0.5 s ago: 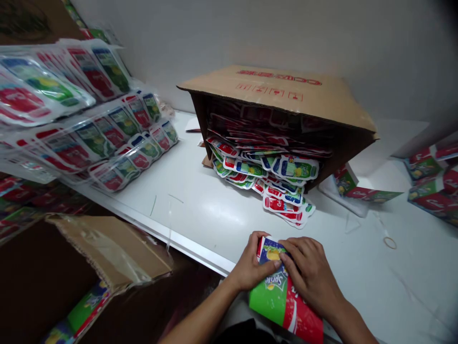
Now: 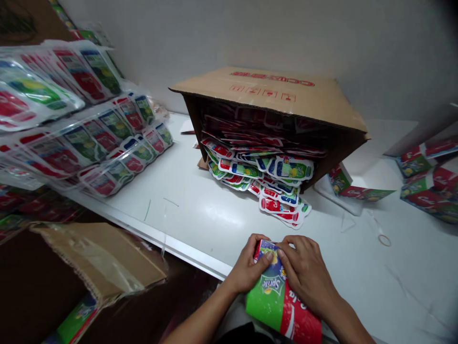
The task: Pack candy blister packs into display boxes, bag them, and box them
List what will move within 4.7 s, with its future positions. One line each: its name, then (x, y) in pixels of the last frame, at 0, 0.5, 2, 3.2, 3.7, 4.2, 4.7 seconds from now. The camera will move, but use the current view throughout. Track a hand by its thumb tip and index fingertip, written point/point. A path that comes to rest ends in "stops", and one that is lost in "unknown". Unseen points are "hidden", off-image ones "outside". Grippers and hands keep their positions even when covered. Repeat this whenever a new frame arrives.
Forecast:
closed Cola/Sprite display box: (281, 291) (286, 292) (289, 291) (313, 305) (315, 281) (329, 282) (330, 280)
open empty Cola/Sprite display box: (357, 179) (357, 179) (357, 179) (357, 179) (357, 179) (360, 172) (444, 236)
left hand: (273, 254)/(269, 244) (271, 250)/(269, 245) (281, 242)/(279, 245) (312, 267)/(312, 250) (354, 266)/(342, 248) (356, 263)/(349, 262) (358, 262)/(349, 260)
right hand: (282, 252)/(276, 248) (304, 263)/(296, 254) (305, 250)/(298, 246) (378, 325)/(370, 288) (361, 300)/(345, 268) (377, 198)/(387, 187) (448, 271)/(448, 276)

